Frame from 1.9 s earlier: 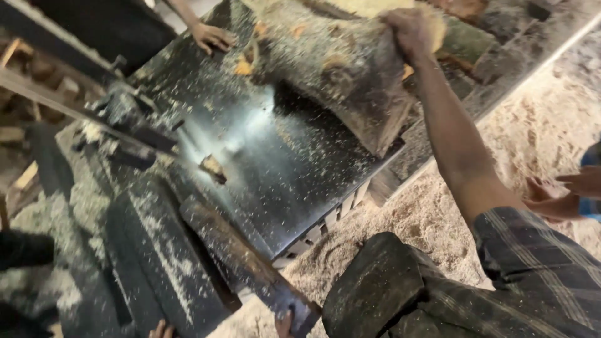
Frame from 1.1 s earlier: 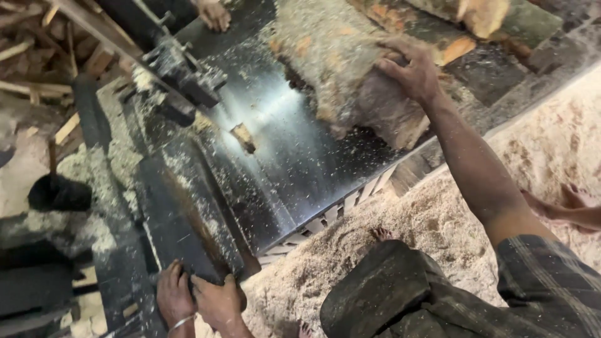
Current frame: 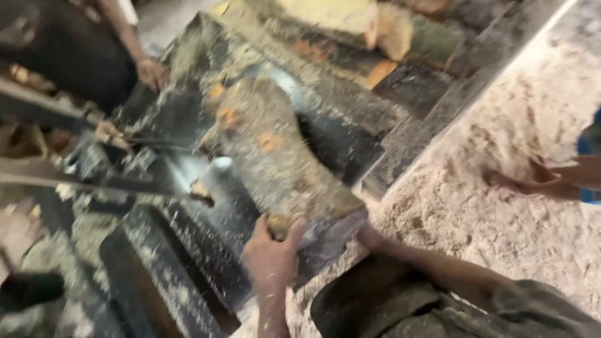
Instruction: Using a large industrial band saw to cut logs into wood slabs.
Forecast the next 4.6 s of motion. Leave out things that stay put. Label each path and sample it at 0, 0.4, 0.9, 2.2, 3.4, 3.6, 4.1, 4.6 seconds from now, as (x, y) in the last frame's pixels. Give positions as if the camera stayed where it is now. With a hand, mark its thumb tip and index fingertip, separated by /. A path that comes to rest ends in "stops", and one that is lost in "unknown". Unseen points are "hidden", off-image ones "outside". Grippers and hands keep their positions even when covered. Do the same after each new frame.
thick knotty log: (280, 174) (315, 158) (346, 153) (325, 181) (330, 259) (318, 255) (302, 248) (300, 246)
left hand: (294, 219)/(262, 215) (328, 235)/(293, 215) (348, 239)/(319, 226) outside outside outside outside outside
right hand: (345, 228)/(339, 210) (397, 163)/(383, 149) (413, 168)/(405, 166) (396, 207)/(371, 189) (433, 298)/(404, 272) (431, 299)/(402, 274) (398, 275)/(371, 254) (419, 279)/(396, 262)

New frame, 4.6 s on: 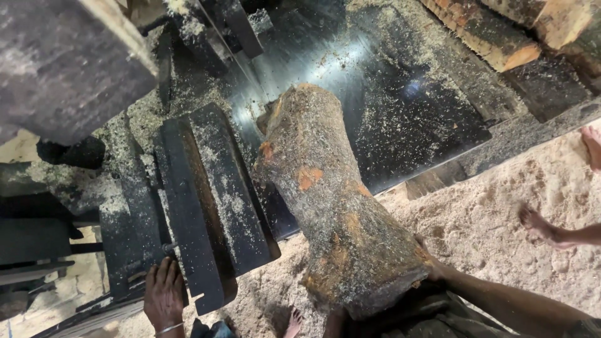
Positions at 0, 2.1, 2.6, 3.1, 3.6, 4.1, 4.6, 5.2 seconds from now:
thick knotty log: (332, 202) (311, 163) (303, 151) (291, 143) (287, 110) (288, 107) (282, 89) (280, 70)
right hand: (431, 276)/(416, 252) (362, 215)/(352, 211) (354, 197)/(339, 174) (341, 173)/(330, 144) (333, 132)/(327, 126) (336, 125)/(327, 129) (326, 112)/(319, 110) (321, 90)/(315, 87)

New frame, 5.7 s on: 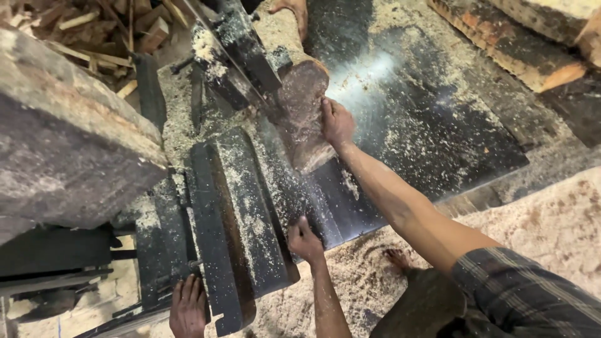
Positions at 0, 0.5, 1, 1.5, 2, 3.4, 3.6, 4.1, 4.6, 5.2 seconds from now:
thick knotty log: (293, 80) (287, 61) (283, 38) (375, 31) (456, 87) stops
thin bark-covered slab: hidden hidden hidden hidden (400, 165) (344, 249) (334, 235) (320, 202) (317, 187) (311, 171)
left hand: (178, 293)/(183, 276) (184, 285)/(188, 267) (191, 303)/(189, 292) (208, 268)/(199, 262) (381, 239)/(387, 234) (352, 308)/(339, 296) (339, 291)/(331, 283) (327, 264)/(322, 257) (321, 248)/(315, 241) (311, 222)/(306, 216)
right hand: (325, 99)/(322, 98) (311, 78)/(317, 68) (378, 182)/(385, 154) (369, 132)/(385, 71) (413, 185)/(425, 141) (395, 258)/(395, 243) (388, 243)/(388, 228) (377, 213)/(375, 201) (372, 199)/(369, 188) (358, 175)/(357, 164)

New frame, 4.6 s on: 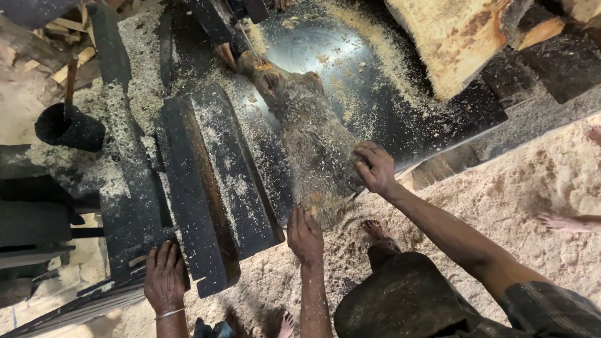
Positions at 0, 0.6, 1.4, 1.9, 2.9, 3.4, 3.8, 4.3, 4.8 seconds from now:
thin bark-covered slab: (310, 139) (303, 122) (281, 82) (361, 105) (361, 105) (361, 105) (361, 105) (359, 108) (334, 221)
long dark wooden spacer block: (197, 192) (197, 192) (197, 192) (200, 232) (267, 256) (301, 244) (251, 168) (254, 163) (254, 163)
left hand: (307, 214)/(300, 208) (296, 188)/(289, 182) (267, 211)/(250, 208) (243, 259)/(213, 274) (326, 313)/(309, 304) (344, 294)/(318, 280) (340, 221)/(317, 207) (363, 204)/(334, 187) (352, 272)/(353, 265)
right hand: (360, 161)/(356, 151) (346, 136)/(344, 126) (312, 77)/(314, 68) (295, 210)/(284, 190) (317, 300)/(316, 252) (319, 262)/(326, 224) (279, 188)/(273, 159) (338, 135)/(355, 88) (342, 249)/(343, 206)

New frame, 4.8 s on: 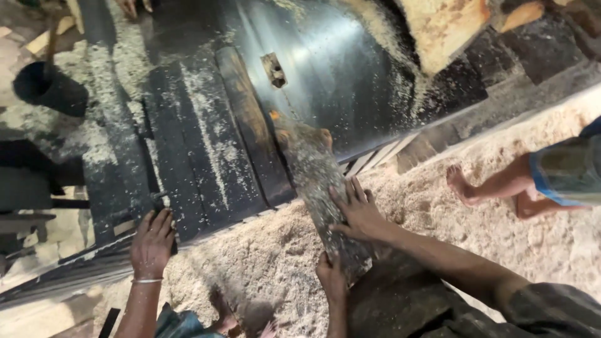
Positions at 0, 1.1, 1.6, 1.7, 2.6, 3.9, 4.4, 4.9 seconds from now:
thick knotty log: (443, 28) (443, 28) (443, 28) (443, 28) (443, 28) outside (432, 109) (429, 143)
thin bark-covered slab: (324, 192) (286, 142) (270, 115) (270, 109) (263, 53) hidden hidden hidden
left hand: (339, 250)/(339, 245) (317, 205)/(301, 187) (304, 180)/(292, 169) (302, 180)/(290, 167) (283, 166)/(257, 152) (408, 79)/(399, 85) (404, 188)/(371, 175) (395, 216)/(389, 207)
right hand: (329, 227)/(332, 186) (327, 167)/(325, 156) (319, 143)/(316, 133) (316, 137)/(314, 128) (294, 89)/(306, 71) outside (504, 155)/(482, 146) (503, 186)/(491, 175)

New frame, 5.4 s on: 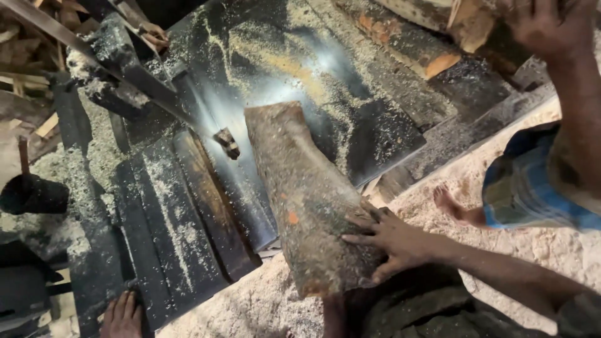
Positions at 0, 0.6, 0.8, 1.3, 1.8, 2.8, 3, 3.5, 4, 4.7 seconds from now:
thick knotty log: (310, 202) (306, 210) (303, 204) (309, 210) (307, 214) (311, 243) (304, 240) (290, 233) (281, 222) (266, 201)
long dark wooden spacer block: (216, 205) (197, 213) (205, 224) (222, 281) (115, 277) stops
left hand: (177, 337)/(177, 319) (107, 327)/(97, 306) (108, 323)/(99, 302) (112, 329)/(108, 305) (120, 330)/(121, 309) outside outside (253, 313)/(256, 286) (242, 297)/(251, 271) (220, 272)/(231, 249)
right hand: (378, 282)/(346, 233) (366, 248)/(368, 211) (366, 242)/(368, 207) (372, 244)/(374, 210) (401, 248)/(382, 217) (397, 282)/(388, 249) (390, 277)/(380, 240) (382, 286)/(370, 234) (365, 277)/(358, 223) (345, 249)/(342, 201)

